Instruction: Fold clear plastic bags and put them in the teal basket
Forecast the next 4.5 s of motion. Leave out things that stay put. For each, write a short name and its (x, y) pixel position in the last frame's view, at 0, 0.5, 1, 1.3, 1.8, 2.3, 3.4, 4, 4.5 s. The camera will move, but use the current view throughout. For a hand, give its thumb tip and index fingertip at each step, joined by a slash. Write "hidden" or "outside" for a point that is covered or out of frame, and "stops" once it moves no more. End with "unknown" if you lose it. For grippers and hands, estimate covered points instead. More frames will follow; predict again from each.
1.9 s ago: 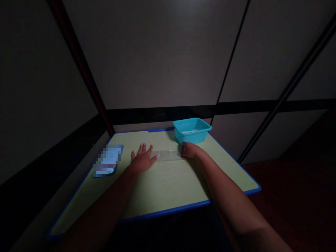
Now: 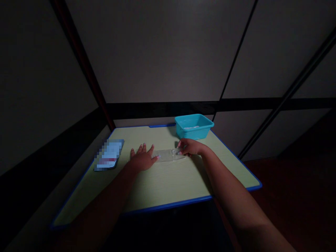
clear plastic bag: (165, 155) (166, 156) (160, 155) (160, 156) (160, 156) (158, 156) (157, 158) stops
right hand: (180, 154)/(178, 148) (182, 150)/(181, 149) (159, 160)/(157, 145) (156, 163)/(155, 149) (163, 160)/(164, 146) (164, 157)/(164, 138) (165, 158)/(164, 142) (165, 157)/(163, 145) (167, 159)/(166, 153)

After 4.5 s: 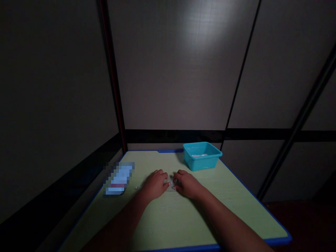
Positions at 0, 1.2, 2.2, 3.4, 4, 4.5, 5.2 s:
left hand: (168, 184)/(168, 181) (168, 184)/(168, 181) (165, 184)/(168, 182) (170, 186)/(170, 180) (173, 180)/(174, 173) (174, 180)/(174, 174) (173, 176)/(174, 173)
right hand: (176, 189)/(175, 182) (175, 189)/(175, 182) (181, 183)/(177, 183) (177, 185)/(174, 185) (171, 182)/(179, 185) (174, 179)/(179, 187) (176, 176)/(178, 183)

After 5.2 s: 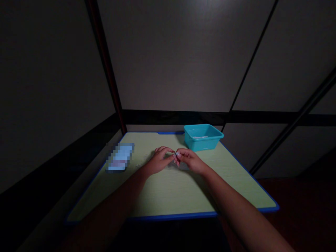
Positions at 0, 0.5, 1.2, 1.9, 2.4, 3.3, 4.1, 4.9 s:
left hand: (173, 155)/(174, 153) (175, 162)/(175, 156) (174, 156)/(175, 154) (175, 159)/(175, 156) (169, 152)/(168, 154) (171, 166)/(171, 164) (173, 168)/(172, 165) (169, 156)/(168, 159)
right hand: (177, 155)/(177, 162) (172, 161)/(181, 165) (179, 152)/(178, 162) (175, 156)/(179, 165) (182, 152)/(186, 156) (184, 165)/(187, 162) (188, 164)/(188, 163) (190, 163)/(192, 167)

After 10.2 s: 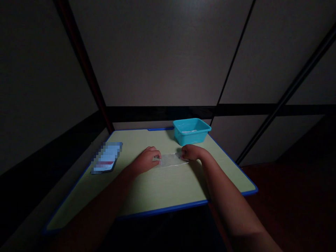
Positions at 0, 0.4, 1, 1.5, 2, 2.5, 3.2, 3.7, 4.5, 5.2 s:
left hand: (159, 162)/(160, 160) (161, 163)/(161, 161) (160, 157)/(163, 158) (158, 156)/(163, 157) (157, 156)/(162, 158) (159, 161)/(161, 161) (161, 165)/(163, 161) (150, 154)/(158, 155) (158, 161)/(161, 161) (159, 165)/(159, 163)
right hand: (183, 159)/(184, 159) (183, 157)/(184, 160) (182, 156)/(185, 160) (182, 157)/(184, 159) (182, 155)/(185, 160) (182, 155)/(185, 160) (182, 154)/(185, 160) (179, 151)/(182, 152) stops

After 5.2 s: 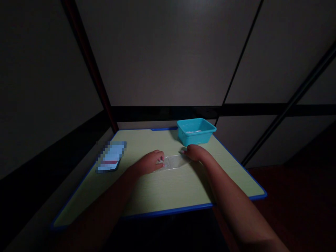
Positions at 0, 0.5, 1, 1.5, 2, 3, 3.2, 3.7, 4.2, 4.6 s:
left hand: (162, 165)/(163, 163) (163, 165)/(163, 163) (146, 136)/(151, 141) unknown

